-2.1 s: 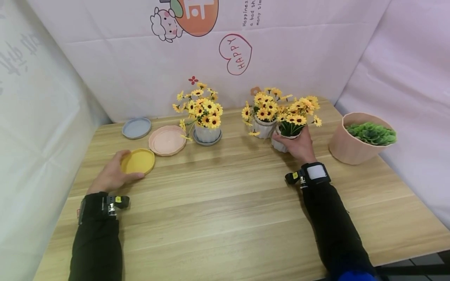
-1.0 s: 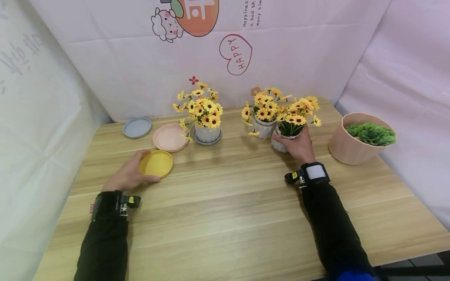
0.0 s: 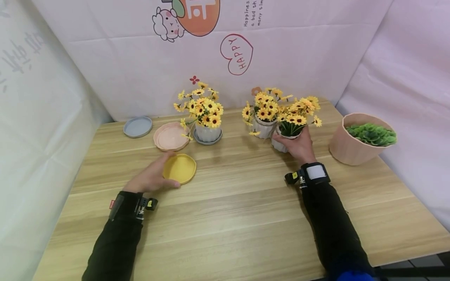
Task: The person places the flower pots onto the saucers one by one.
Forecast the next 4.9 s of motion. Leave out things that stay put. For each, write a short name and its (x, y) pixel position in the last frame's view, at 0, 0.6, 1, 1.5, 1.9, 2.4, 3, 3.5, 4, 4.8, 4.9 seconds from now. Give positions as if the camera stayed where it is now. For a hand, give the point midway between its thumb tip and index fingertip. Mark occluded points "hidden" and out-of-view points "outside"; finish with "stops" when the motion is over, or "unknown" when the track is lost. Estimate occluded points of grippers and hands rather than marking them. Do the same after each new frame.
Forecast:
yellow saucer: (180, 169) (192, 170) (199, 172) stops
white pot of yellow flowers: (288, 131) (289, 131) (289, 131) (289, 131) (289, 131) (287, 134) (287, 138) (286, 140) (284, 146) (278, 154) (279, 154)
left hand: (183, 167) (195, 169) (200, 171) stops

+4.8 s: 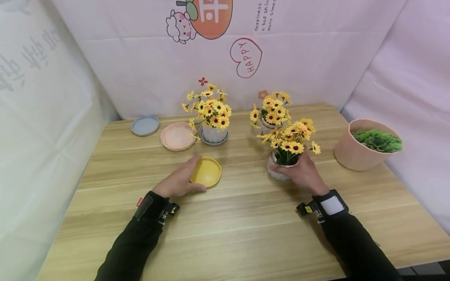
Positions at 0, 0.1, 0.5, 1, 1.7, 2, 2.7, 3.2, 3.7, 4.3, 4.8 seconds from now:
white pot of yellow flowers: (285, 156) (285, 156) (284, 158) (280, 159) (269, 162) (261, 164) (250, 166) (245, 168) (239, 169) (238, 167) (225, 164)
right hand: (284, 151) (284, 152) (283, 153) (280, 154) (268, 159) (261, 159) (255, 159) (254, 161) (247, 161) (244, 159) (229, 156)

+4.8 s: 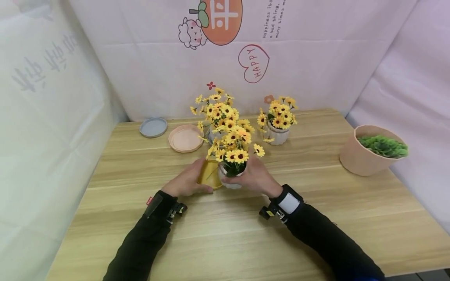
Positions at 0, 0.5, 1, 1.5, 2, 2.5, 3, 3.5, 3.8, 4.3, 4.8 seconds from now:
yellow saucer: (211, 175) (212, 181) (212, 182) (212, 183) (215, 186) (220, 192) hidden hidden hidden hidden hidden
white pot of yellow flowers: (233, 165) (216, 163) (210, 164) (209, 165) (210, 165) (218, 171) (226, 175) (235, 174) (236, 172) (234, 163) (229, 154)
left hand: (215, 173) (215, 168) (214, 169) (215, 170) (215, 171) (220, 187) (231, 185) (240, 184) (237, 185) (235, 174) (229, 167)
right hand: (236, 157) (219, 155) (210, 159) (209, 159) (210, 164) (219, 170) (233, 181) (242, 180) (244, 179) (242, 169) (237, 161)

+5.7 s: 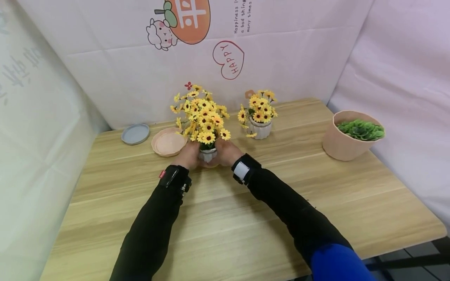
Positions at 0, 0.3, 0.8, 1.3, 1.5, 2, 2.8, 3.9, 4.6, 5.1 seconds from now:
white pot of yellow flowers: (207, 144) (207, 141) (206, 136) (205, 132) stops
white pot of yellow flowers: (198, 112) (197, 107) (196, 102) (196, 99) stops
left hand: (210, 157) (208, 154) (206, 149) (206, 145) (206, 143) (206, 143) (199, 140) (171, 144) stops
right hand: (215, 158) (215, 155) (214, 149) (214, 144) (213, 143) (213, 142) (215, 139) (315, 131) (338, 127) (337, 129)

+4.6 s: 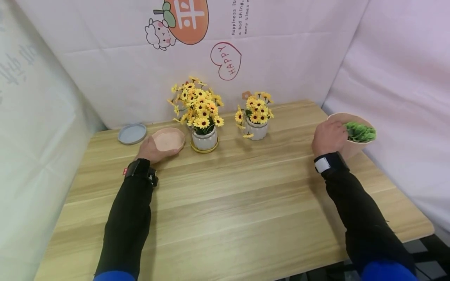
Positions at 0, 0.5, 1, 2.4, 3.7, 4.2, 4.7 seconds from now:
pink saucer: (168, 140) (168, 142) (168, 147) (188, 172) (204, 177) stops
pink pot with green plant: (349, 137) (348, 137) (348, 136) (348, 135) (335, 137) (324, 139) (315, 141)
left hand: (169, 142) (169, 144) (170, 148) (187, 175) (202, 179) unknown
right hand: (333, 129) (332, 131) (330, 131) (330, 131) (319, 137) (309, 138) (302, 140)

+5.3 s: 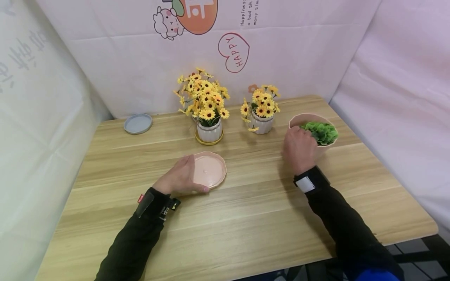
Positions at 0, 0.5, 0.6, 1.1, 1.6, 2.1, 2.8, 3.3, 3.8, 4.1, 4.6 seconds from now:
pink pot with green plant: (311, 139) (304, 141) (303, 142) (294, 144) (284, 146) (275, 149) (263, 153) (254, 157) (248, 161) stops
right hand: (298, 139) (291, 139) (289, 139) (281, 143) (274, 149) (264, 153) (255, 160) (247, 166) (241, 172) stops

